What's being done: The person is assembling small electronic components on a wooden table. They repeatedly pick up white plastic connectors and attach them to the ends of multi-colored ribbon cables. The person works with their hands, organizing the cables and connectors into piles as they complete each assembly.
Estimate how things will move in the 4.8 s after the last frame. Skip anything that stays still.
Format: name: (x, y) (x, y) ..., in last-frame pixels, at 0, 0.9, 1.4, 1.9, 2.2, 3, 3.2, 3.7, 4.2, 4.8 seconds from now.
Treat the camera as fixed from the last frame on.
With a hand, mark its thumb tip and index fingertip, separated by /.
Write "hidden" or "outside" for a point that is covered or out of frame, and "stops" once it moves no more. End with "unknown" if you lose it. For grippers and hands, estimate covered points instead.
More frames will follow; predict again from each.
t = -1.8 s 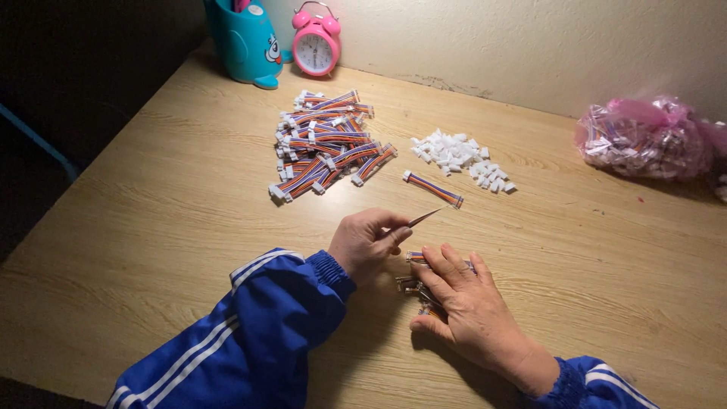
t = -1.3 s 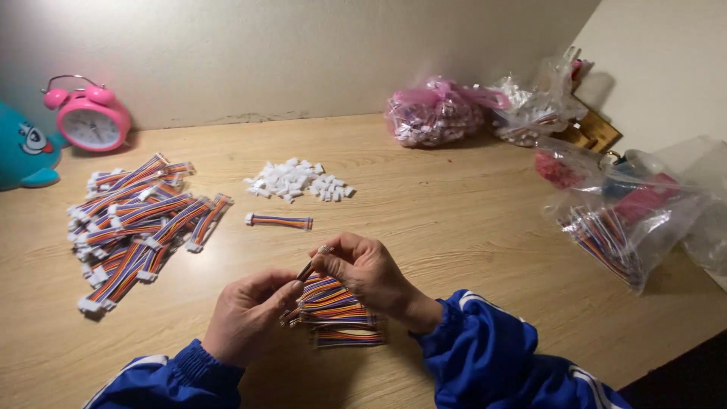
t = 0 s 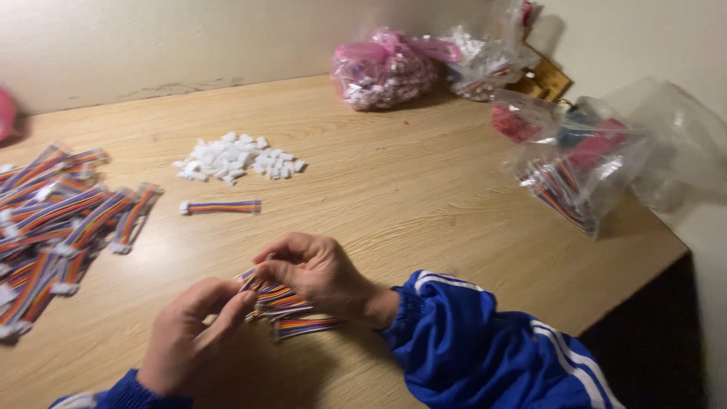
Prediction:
multi-colored ribbon cable: (250, 282) (260, 268) (268, 256) (270, 263) (272, 266) (263, 266) (265, 261) hidden hidden hidden
bunch of multi-colored ribbon cables: (290, 307) (290, 307) (290, 307) (290, 307) (290, 307) (290, 307) (290, 307) (275, 299) (339, 241) (449, 200)
left hand: (252, 299)/(252, 303) (233, 265)/(258, 290) (253, 283)/(257, 287) (260, 284)/(263, 281) (254, 282)/(254, 298) (247, 278)/(253, 277) (244, 275)/(250, 274) (208, 256)/(213, 246) (198, 273)/(200, 255) (202, 274)/(203, 258)
right hand: (263, 269)/(260, 262) (281, 237)/(280, 235) (272, 248)/(276, 234) (277, 262)/(278, 247) (277, 271)/(275, 238) (272, 261)/(274, 248) (273, 258)/(275, 247) (294, 350)/(277, 259) (349, 248)/(338, 234) (460, 183)/(458, 176)

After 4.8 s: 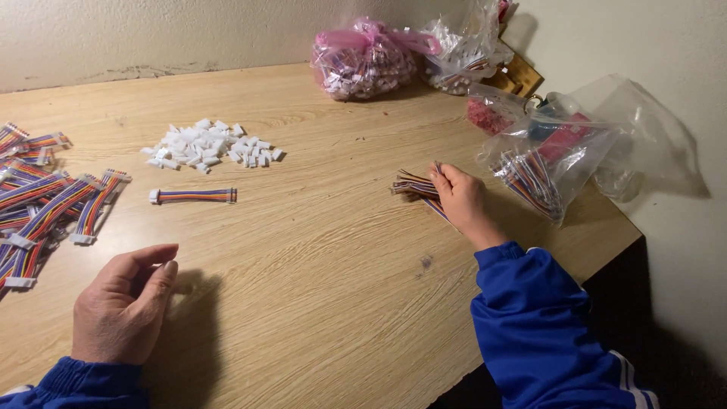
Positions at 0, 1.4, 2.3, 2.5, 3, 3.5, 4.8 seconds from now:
bunch of multi-colored ribbon cables: (423, 190) (345, 260) stops
multi-colored ribbon cable: hidden (389, 165) (413, 154) stops
multi-colored ribbon cable: hidden hidden hidden hidden hidden (358, 214) (401, 168)
left hand: (169, 268)/(171, 250) (197, 279)/(200, 260) (203, 275)/(204, 259) stops
right hand: (434, 174)/(432, 167) (388, 163)/(398, 182) (371, 232)/(378, 227) (372, 225)/(379, 223) (362, 228)/(367, 222) (363, 229)/(371, 222) (385, 230)/(389, 220)

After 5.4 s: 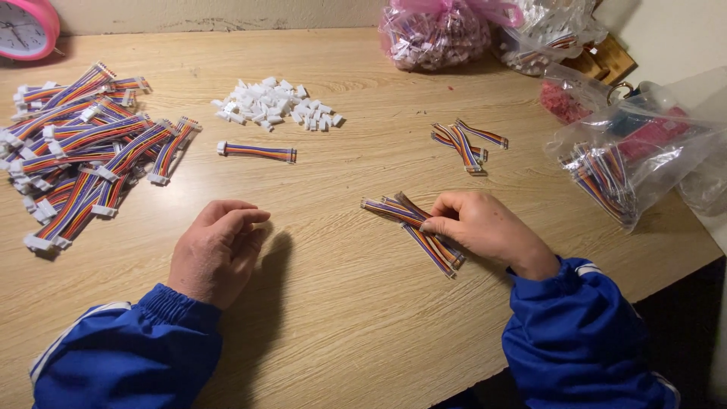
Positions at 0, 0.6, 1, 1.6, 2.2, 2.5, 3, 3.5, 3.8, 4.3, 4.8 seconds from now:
multi-colored ribbon cable: (398, 214) (436, 162) (433, 162) (433, 162) (433, 162) (433, 162) (433, 162) (433, 162) (433, 162) (417, 149) hidden
multi-colored ribbon cable: hidden (414, 216) (414, 216) (410, 214) (429, 221) (435, 216) (472, 156) (453, 171) (453, 171) hidden hidden
multi-colored ribbon cable: (429, 250) (429, 250) (429, 250) (429, 250) (429, 250) (429, 250) (429, 250) (423, 247) (426, 220) hidden hidden
right hand: (425, 225)/(430, 226) (467, 170)/(467, 177) (474, 172)/(473, 163) (427, 226)/(431, 219) (439, 238)/(442, 228) (441, 231)/(447, 230) (470, 181)/(475, 183) (424, 255)/(441, 240) (441, 223)/(445, 225) (423, 163)/(423, 140) (387, 131)/(383, 118)

